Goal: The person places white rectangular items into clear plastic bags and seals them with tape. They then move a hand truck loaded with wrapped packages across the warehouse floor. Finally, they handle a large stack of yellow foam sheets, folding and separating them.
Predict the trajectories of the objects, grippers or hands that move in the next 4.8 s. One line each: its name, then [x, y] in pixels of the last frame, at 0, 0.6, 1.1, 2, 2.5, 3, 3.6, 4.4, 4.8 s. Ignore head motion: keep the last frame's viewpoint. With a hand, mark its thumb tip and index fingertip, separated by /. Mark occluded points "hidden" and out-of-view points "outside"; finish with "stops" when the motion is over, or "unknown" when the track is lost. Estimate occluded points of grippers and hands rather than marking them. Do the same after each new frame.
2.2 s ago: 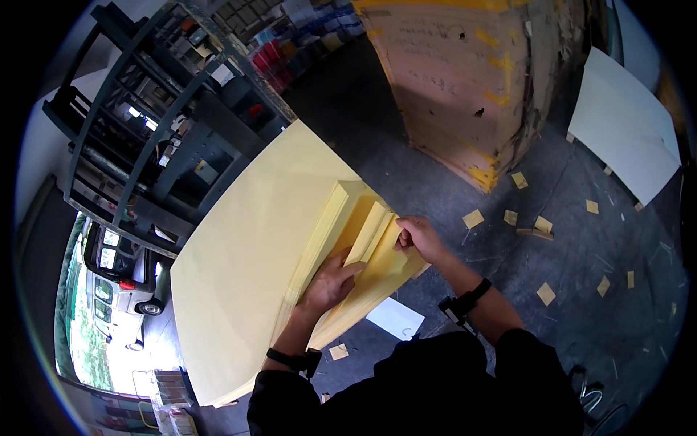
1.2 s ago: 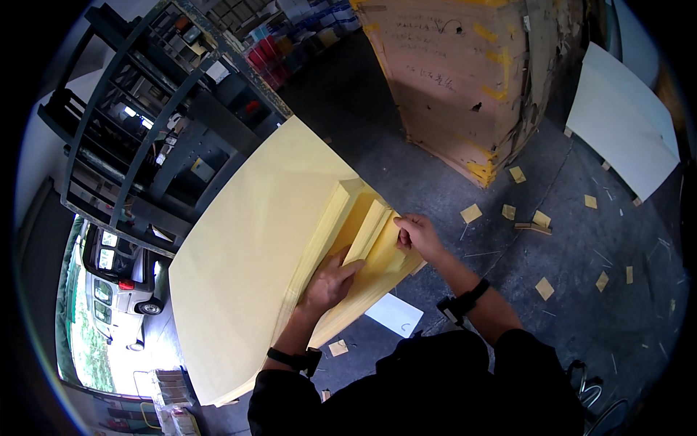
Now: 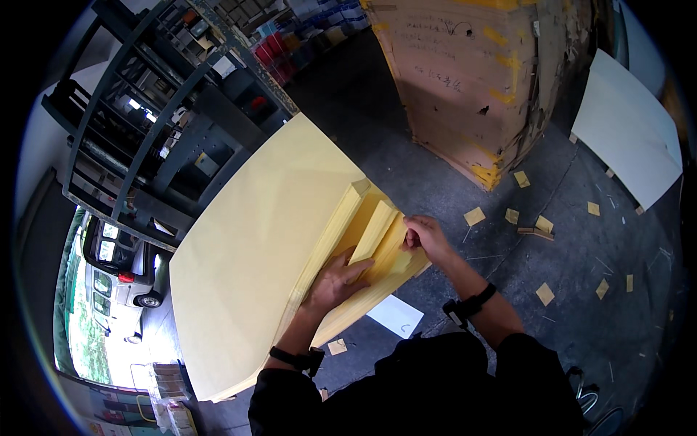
batch of large yellow sheets: [278, 250] [282, 239] [285, 245] [256, 265] [261, 263] [266, 262] [291, 266] [313, 227] [348, 146]
left hand: [368, 286]/[372, 263] [369, 282]/[377, 264] [385, 323]/[389, 304] [404, 281]/[387, 268] [409, 288]/[381, 271] [408, 297]/[381, 274] [399, 308]/[367, 274] [393, 256]/[375, 230] [399, 235]/[369, 217]
right hand: [406, 219]/[411, 234] [376, 257]/[364, 249] [389, 281]/[374, 267] [404, 246]/[403, 243] [398, 237]/[400, 228] [397, 238]/[396, 232] [411, 227]/[408, 235] [578, 358]/[566, 360] [571, 359]/[568, 368]

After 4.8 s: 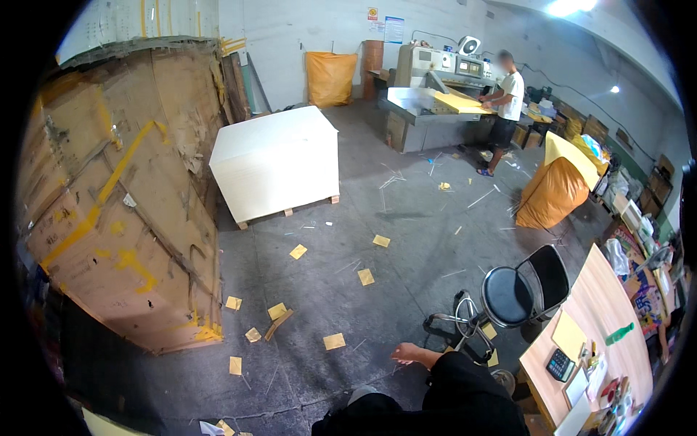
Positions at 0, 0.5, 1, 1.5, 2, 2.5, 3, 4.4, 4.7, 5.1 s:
right hand: [388, 356]/[398, 360] [325, 354]/[325, 349] outside outside outside outside outside unknown

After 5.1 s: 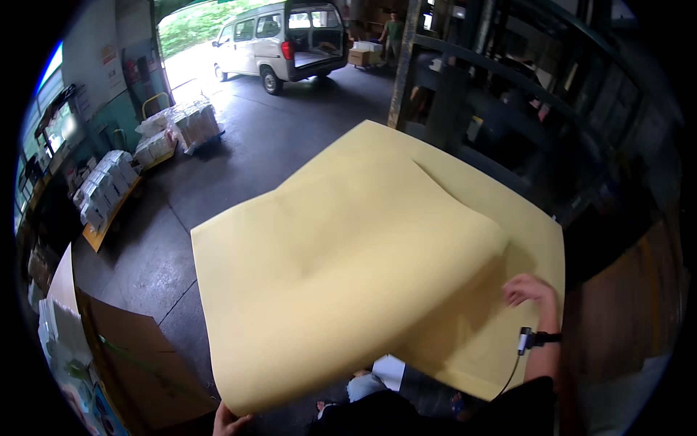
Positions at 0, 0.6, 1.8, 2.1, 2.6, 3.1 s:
batch of large yellow sheets: [343, 272] [333, 271] [279, 289] outside hidden hidden
left hand: [247, 413]/[243, 396] [227, 284]/[233, 310] [181, 401]/[205, 403] unknown
right hand: [504, 283]/[508, 289] [456, 203]/[456, 217] [386, 163]/[380, 156] [291, 171]/[295, 167] outside unknown

